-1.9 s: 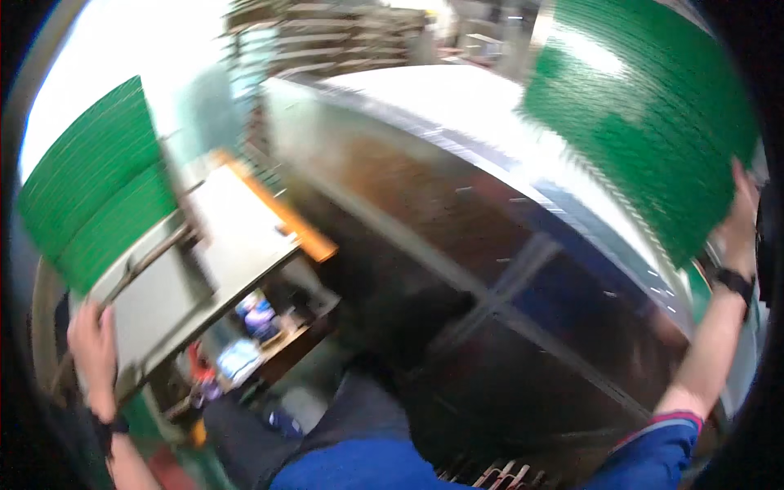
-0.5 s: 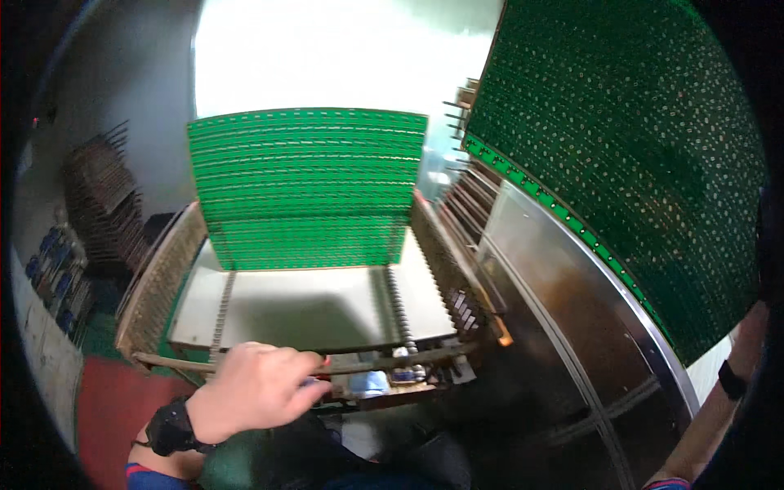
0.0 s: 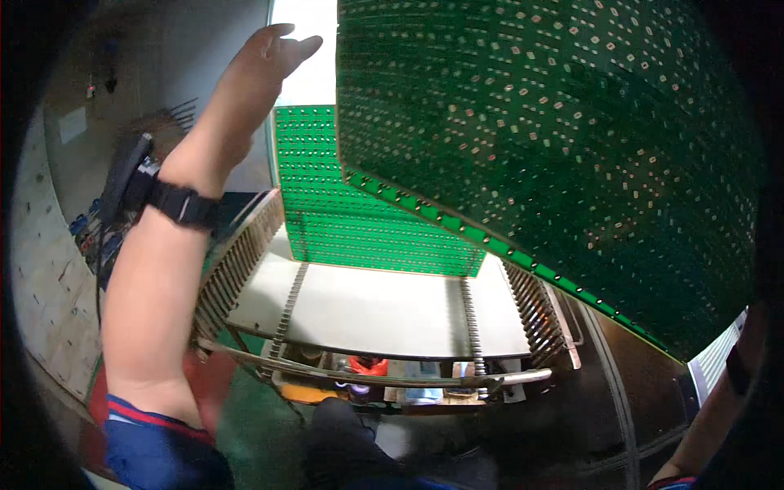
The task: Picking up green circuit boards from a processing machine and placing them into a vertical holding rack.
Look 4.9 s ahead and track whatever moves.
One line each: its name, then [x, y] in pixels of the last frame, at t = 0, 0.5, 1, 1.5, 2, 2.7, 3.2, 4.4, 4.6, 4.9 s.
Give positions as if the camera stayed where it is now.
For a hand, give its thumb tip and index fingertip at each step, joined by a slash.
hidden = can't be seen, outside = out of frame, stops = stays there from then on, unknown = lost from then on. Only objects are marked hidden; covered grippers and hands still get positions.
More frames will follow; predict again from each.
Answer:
green circuit board: hidden [461, 121] [423, 120] [398, 128] [411, 131] [409, 134] [403, 140] [398, 141] [406, 140] [405, 142]
left hand: [310, 39]/[300, 34] [278, 55]/[298, 59] [282, 98]/[288, 97] [259, 118]/[256, 121] [272, 114]/[251, 117] [271, 114]/[245, 116] [271, 109]/[250, 109] [262, 111]/[259, 110] [265, 109]/[257, 107] [265, 109]/[247, 110]

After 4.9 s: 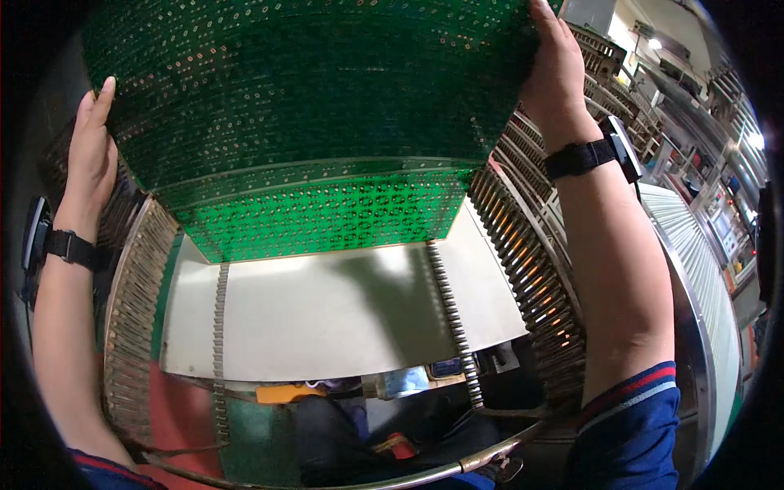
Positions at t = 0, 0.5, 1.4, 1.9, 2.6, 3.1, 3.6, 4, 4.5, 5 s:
green circuit board: [312, 61] [310, 65] [319, 42] [306, 49] [305, 54] [314, 61] [317, 69] [310, 54] [308, 60] [303, 52]
left hand: [109, 78]/[100, 87] [108, 73]/[105, 79] [116, 69]/[124, 70] [114, 78]/[124, 81] [115, 75]/[123, 79] [113, 76]/[123, 80] [112, 75]/[114, 73] [113, 77]/[112, 81] [110, 77]/[113, 82] [110, 77]/[121, 81]
right hand: outside outside outside/[484, 448] [492, 485]/[443, 456] [460, 480]/[426, 462] [483, 479]/[470, 458] [584, 416]/[605, 380] [571, 407]/[585, 391] [570, 407]/[590, 381] [496, 421]/[520, 393]

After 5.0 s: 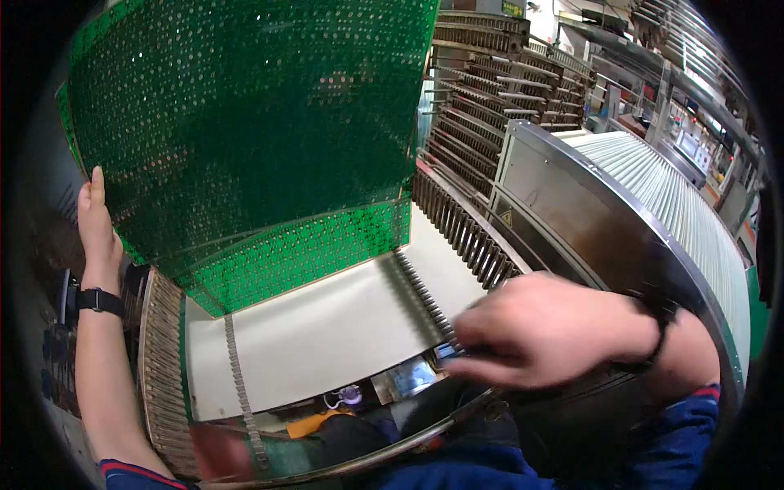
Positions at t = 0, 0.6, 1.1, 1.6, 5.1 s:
green circuit board: [251, 116] [250, 128] [250, 130] [255, 126] [325, 230]
left hand: [94, 170]/[103, 172] [102, 166]/[110, 175] [119, 170]/[122, 173] [122, 181]/[116, 180] [227, 96]/[213, 53]
right hand: [470, 369]/[488, 345] [423, 204]/[426, 193] [428, 80]/[426, 87] [428, 19]/[430, 26] unknown

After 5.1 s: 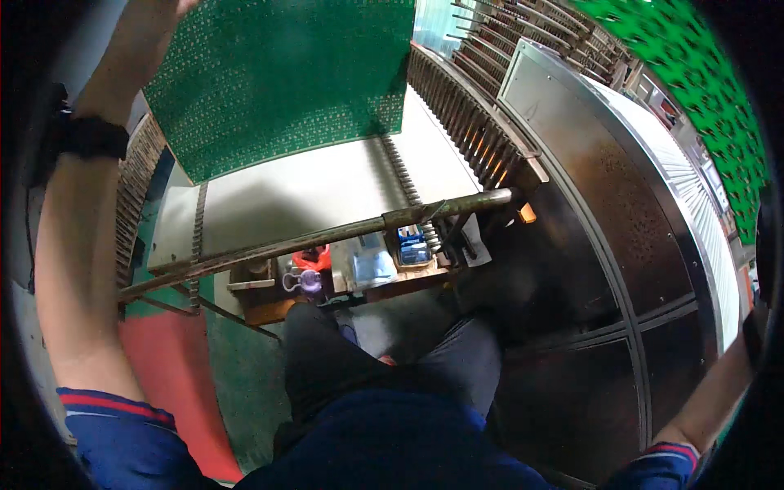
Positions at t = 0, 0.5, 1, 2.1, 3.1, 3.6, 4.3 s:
slotted metal holding rack: [306, 190] [306, 190] [306, 190] [306, 190] [306, 190] [275, 196] [221, 158]
green circuit board: hidden outside outside [229, 2] [218, 47] [218, 47] [267, 28]

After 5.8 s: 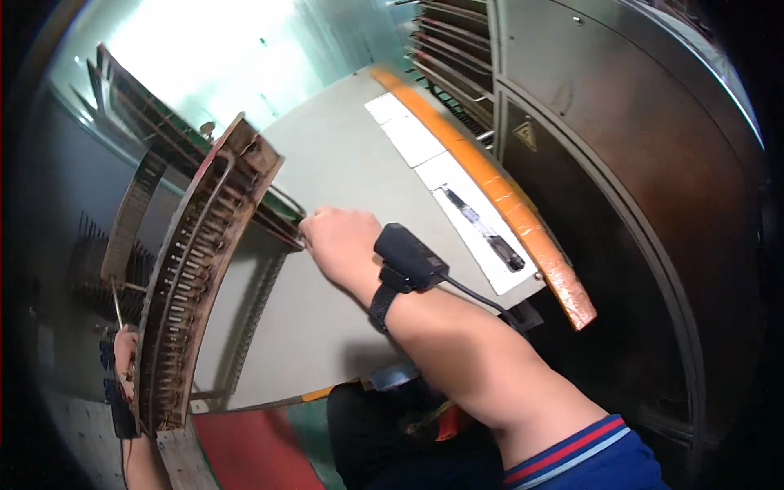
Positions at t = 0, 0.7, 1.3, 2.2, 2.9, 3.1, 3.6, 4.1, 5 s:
slotted metal holding rack: [184, 263] [208, 262] [213, 266] [225, 261] [216, 248] [214, 249] [208, 290] [196, 308] [233, 291]
green circuit board: [184, 141] [188, 117] [193, 138] [191, 154] [171, 158] [146, 166] [95, 248] [82, 266] [142, 194]
left hand: [130, 338]/[133, 338] [141, 340]/[139, 343] [143, 340]/[137, 346] [146, 340]/[139, 347] [146, 336]/[137, 342] [150, 345]/[139, 353] [196, 422]/[186, 412] [209, 423]/[202, 405] [123, 384]/[125, 374]
right hand: [316, 234]/[318, 236] [320, 227]/[324, 225] [325, 219]/[330, 219] [310, 218]/[314, 209] [260, 210]/[271, 188] [92, 342]/[98, 302] outside/[166, 477] [183, 467]/[182, 445] [150, 459]/[151, 443]

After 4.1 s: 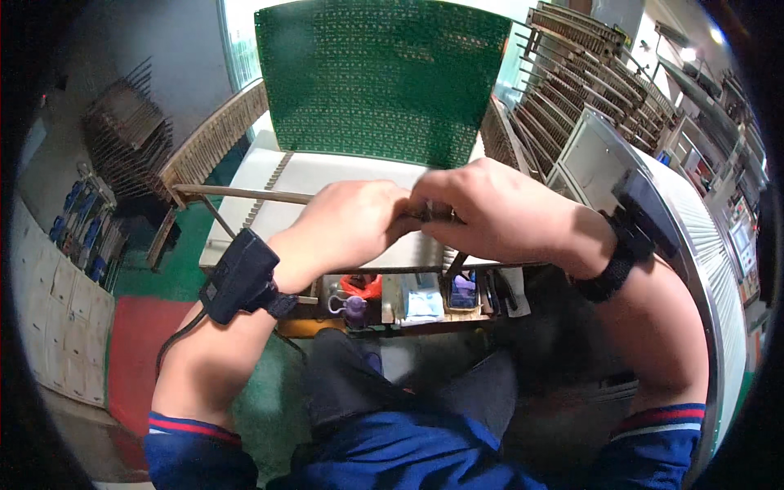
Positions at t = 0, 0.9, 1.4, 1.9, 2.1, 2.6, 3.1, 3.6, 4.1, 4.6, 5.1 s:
slotted metal holding rack: [349, 178] [334, 197] [369, 183] [358, 157] [355, 173] [391, 172] [390, 164] [390, 166] [386, 169] [382, 172] [379, 171]
green circuit board: [380, 80] [385, 89] [389, 77] [363, 62] [332, 72] [339, 66] [341, 64] [345, 62] [346, 61] [342, 64] [334, 72]
left hand: [410, 223]/[405, 211] [229, 182]/[224, 180] [217, 187]/[216, 184] [270, 200]/[259, 183] [408, 358]/[412, 323] [287, 237]/[287, 234] [279, 193]/[277, 191] [277, 187]/[274, 187] [280, 190]/[278, 190] [277, 189]/[273, 191] [267, 188]/[267, 189]
right hand: [432, 217]/[433, 207] [385, 204]/[393, 195] [266, 229]/[265, 200] [352, 188]/[349, 176] [436, 192]/[454, 185] [487, 170]/[508, 173] [487, 169]/[507, 176] [489, 170]/[509, 175] [487, 171]/[506, 177] [484, 170]/[504, 178] [470, 173]/[488, 183]

